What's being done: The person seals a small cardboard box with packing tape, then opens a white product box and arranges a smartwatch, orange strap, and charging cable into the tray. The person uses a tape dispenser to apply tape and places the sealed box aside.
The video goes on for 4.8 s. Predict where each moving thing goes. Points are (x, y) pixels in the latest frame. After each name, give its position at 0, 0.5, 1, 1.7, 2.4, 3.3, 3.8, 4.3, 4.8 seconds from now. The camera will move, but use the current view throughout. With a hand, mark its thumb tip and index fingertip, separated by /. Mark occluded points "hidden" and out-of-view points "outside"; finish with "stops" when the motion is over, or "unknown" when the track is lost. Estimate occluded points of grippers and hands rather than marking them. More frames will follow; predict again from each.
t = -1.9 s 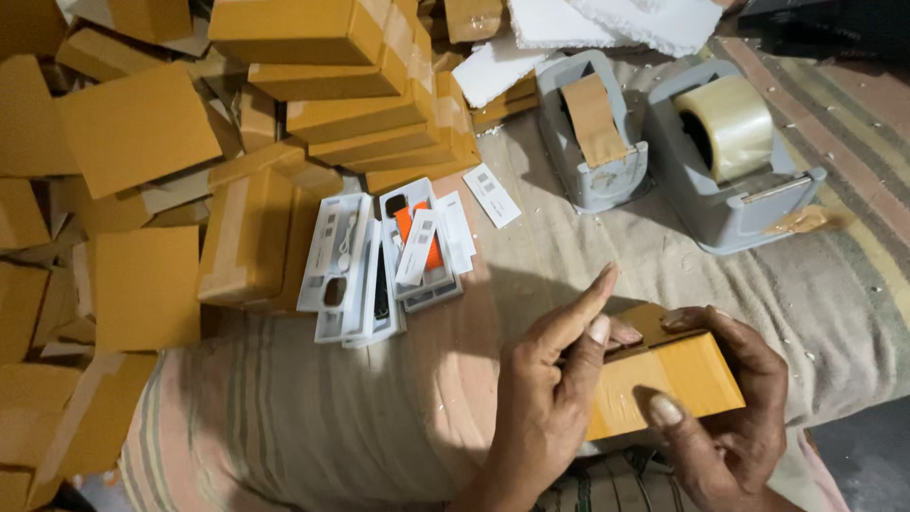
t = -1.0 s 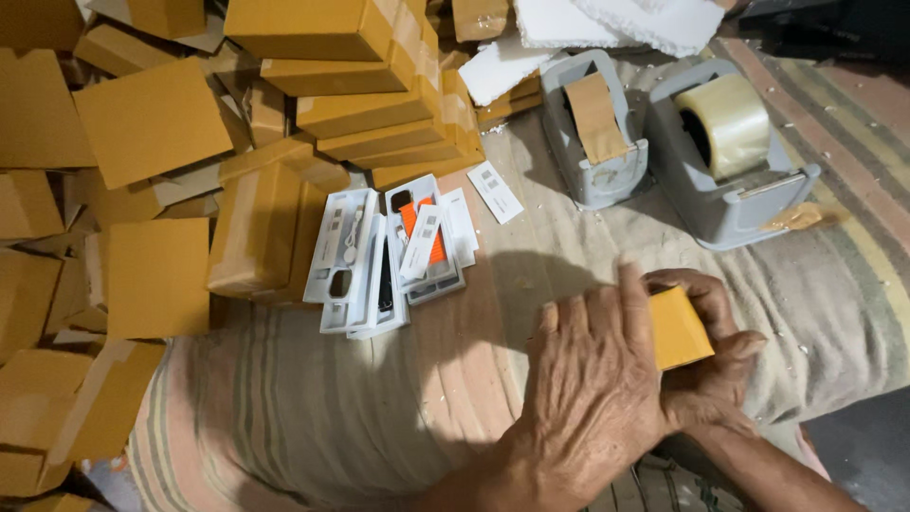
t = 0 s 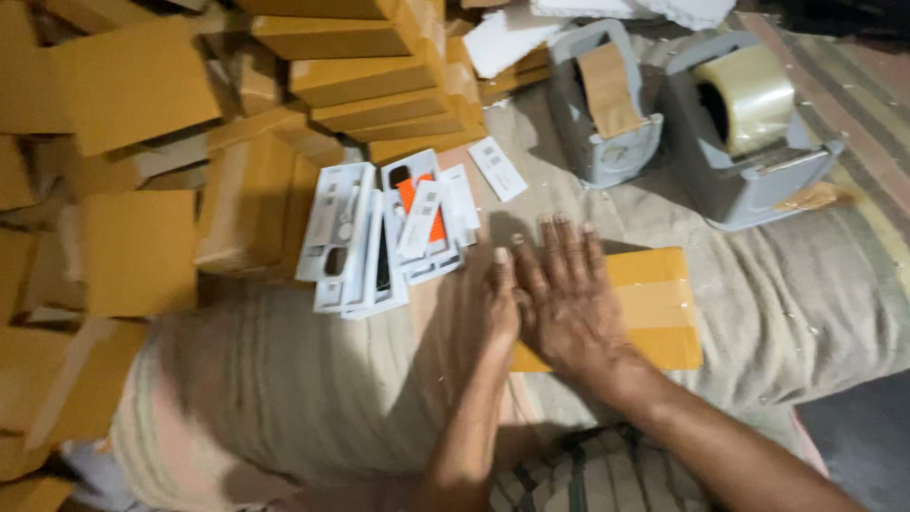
small taped cardboard box: (609, 310) (582, 288) (582, 311) (581, 316) (601, 285) (598, 298) (605, 264) (608, 285) (625, 272)
left hand: (499, 252)/(499, 251) (503, 228)/(498, 252) (492, 269)/(492, 286) (528, 295)/(489, 279) (511, 256)/(495, 246) (509, 273)/(500, 267) (487, 312)/(498, 250) (497, 309)/(507, 263) (521, 282)/(499, 244)
right hand: (516, 289)/(527, 227) (615, 242)/(639, 187) (643, 255)/(651, 231) (622, 269)/(675, 227) (635, 228)/(654, 170) (644, 245)/(673, 193) (701, 269)/(719, 204) (680, 286)/(699, 226) (549, 272)/(553, 227)

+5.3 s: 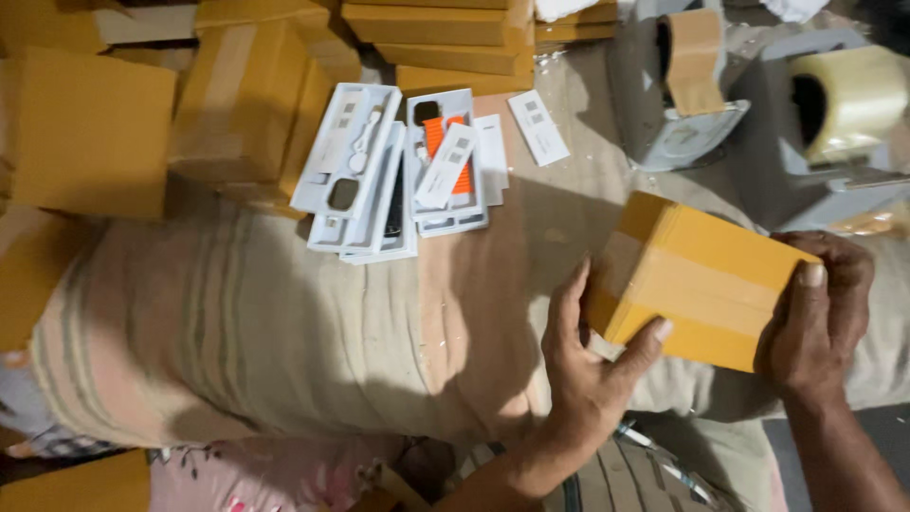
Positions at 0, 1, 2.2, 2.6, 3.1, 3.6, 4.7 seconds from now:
small taped cardboard box: (697, 284) (769, 352) (779, 348) (757, 339) (678, 352) (658, 379) (777, 429)
left hand: (662, 328)/(588, 259) (756, 402)/(784, 386) (786, 397)/(827, 383) (764, 424)/outside (562, 318)/(612, 307) (592, 312)/(659, 305) (780, 356)/(744, 298)
right hand: (809, 270)/(794, 259) (775, 268)/(717, 210) (769, 257)/(702, 214) (737, 282)/(681, 254) (849, 335)/(831, 226) (670, 343)/(757, 230) (827, 348)/(826, 313)

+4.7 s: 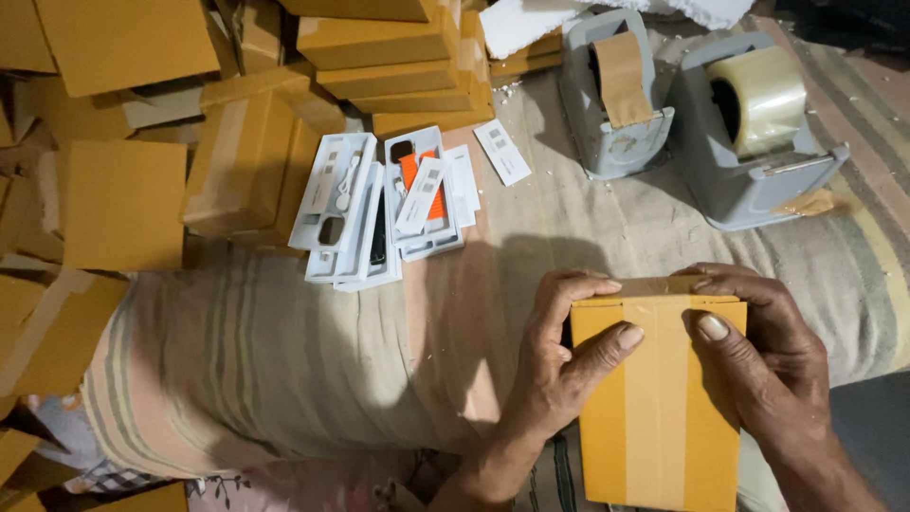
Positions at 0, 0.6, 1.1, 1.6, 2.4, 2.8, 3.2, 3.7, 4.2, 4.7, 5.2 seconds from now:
small taped cardboard box: (658, 395) (650, 398) (682, 345) (584, 278) (573, 281) (577, 276) (573, 276) (584, 285) (635, 332) (618, 327) (604, 297)
left hand: (638, 330)/(614, 287) (637, 334)/(611, 287) (639, 367)/(602, 302) (589, 322)/(596, 300) (578, 320)/(575, 295) (578, 315)/(578, 290) (582, 324)/(577, 294) (584, 320)/(578, 288) (619, 362)/(599, 315) (580, 269)/(538, 228) (644, 364)/(591, 245)
right hand: (705, 324)/(703, 294) (666, 343)/(676, 288) (713, 376)/(759, 257) (663, 391)/(633, 314) (601, 276)/(635, 204) (603, 238)/(631, 184) (599, 281)/(617, 220) (684, 271)/(674, 217) (678, 342)/(703, 240) (650, 281)/(671, 225) (703, 162)/(711, 138)

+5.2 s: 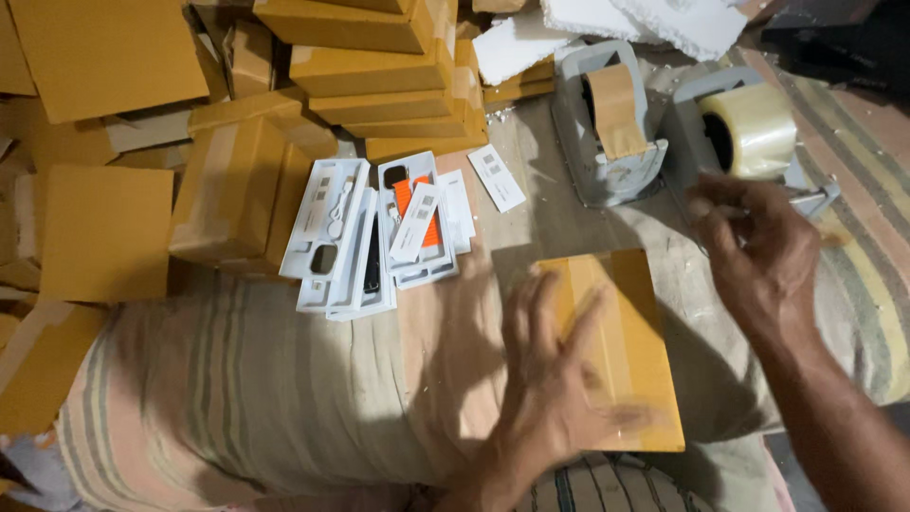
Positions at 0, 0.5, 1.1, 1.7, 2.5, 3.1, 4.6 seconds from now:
small taped cardboard box: (609, 348) (577, 283) (584, 314) stops
strip of brown packing tape: hidden hidden (621, 130) (634, 181) (643, 187) (636, 211) (573, 234)
left hand: (651, 420)/(594, 295) (619, 365)/(596, 294) (611, 210)/(601, 212) (616, 145)/(614, 177) (645, 157)/(639, 164) (635, 192)/(616, 194) (552, 242)/(548, 242)
right hand: (704, 210)/(711, 185) (636, 132)/(655, 88) (636, 136)/(661, 100) (663, 194)/(667, 189) (656, 197)/(660, 207) (649, 228)/(650, 232) (588, 242)/(603, 194)

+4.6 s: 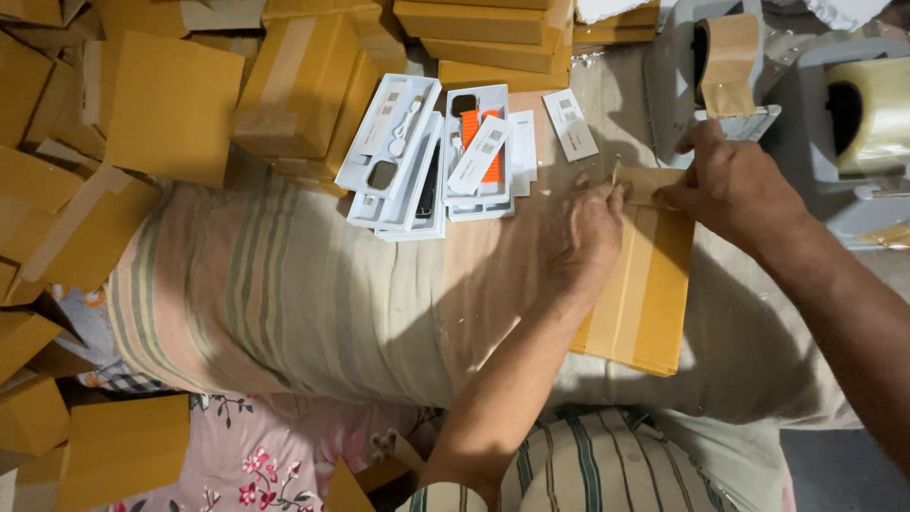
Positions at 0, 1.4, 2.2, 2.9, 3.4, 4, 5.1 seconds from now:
small taped cardboard box: (636, 277) (678, 248) (675, 198) (675, 208) (681, 212) (677, 256) (623, 248)
strip of brown packing tape: (647, 185) (709, 188) (692, 151) (677, 163) (680, 184) (680, 240) hidden
left hand: (623, 189)/(616, 191) (679, 207)/(645, 166) (667, 164)/(648, 145) (657, 156)/(621, 169) (625, 170)/(601, 140) (631, 217)/(631, 206) (712, 213)/(677, 129)
right hand: (663, 193)/(691, 145) (730, 207)/(778, 163) (675, 167)/(744, 137) (699, 156)/(725, 172) (690, 167)/(771, 131) (775, 217)/(774, 196) (715, 247)/(708, 234)

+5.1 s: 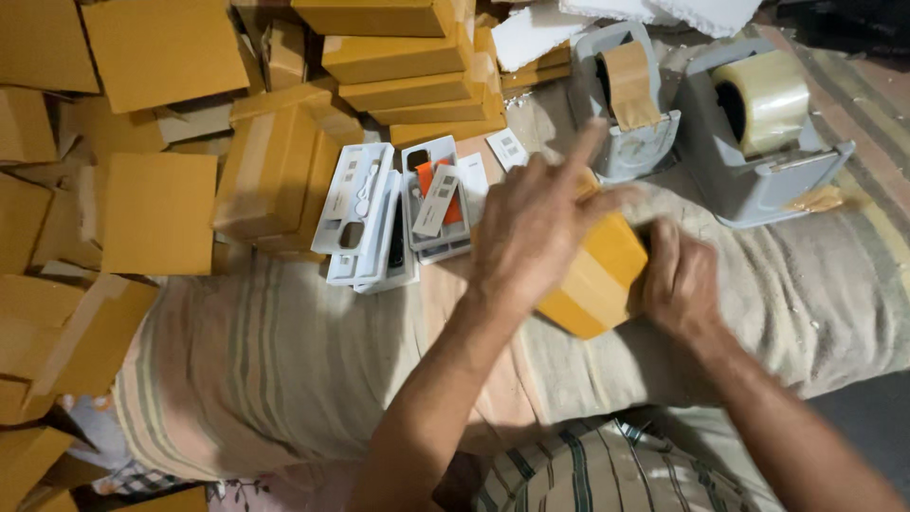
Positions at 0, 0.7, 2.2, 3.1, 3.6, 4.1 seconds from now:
small taped cardboard box: (576, 256) (579, 276) (620, 266) stops
left hand: (626, 209)/(585, 144) (494, 218)/(490, 223) (550, 213)/(538, 224) (577, 214)/(563, 222) (598, 289)/(556, 235) (582, 324)/(538, 253)
right hand: (649, 239)/(644, 228) (565, 245)/(582, 208) (635, 236)/(665, 201) (593, 230)/(620, 219) (607, 293)/(648, 229) (657, 324)/(692, 248)

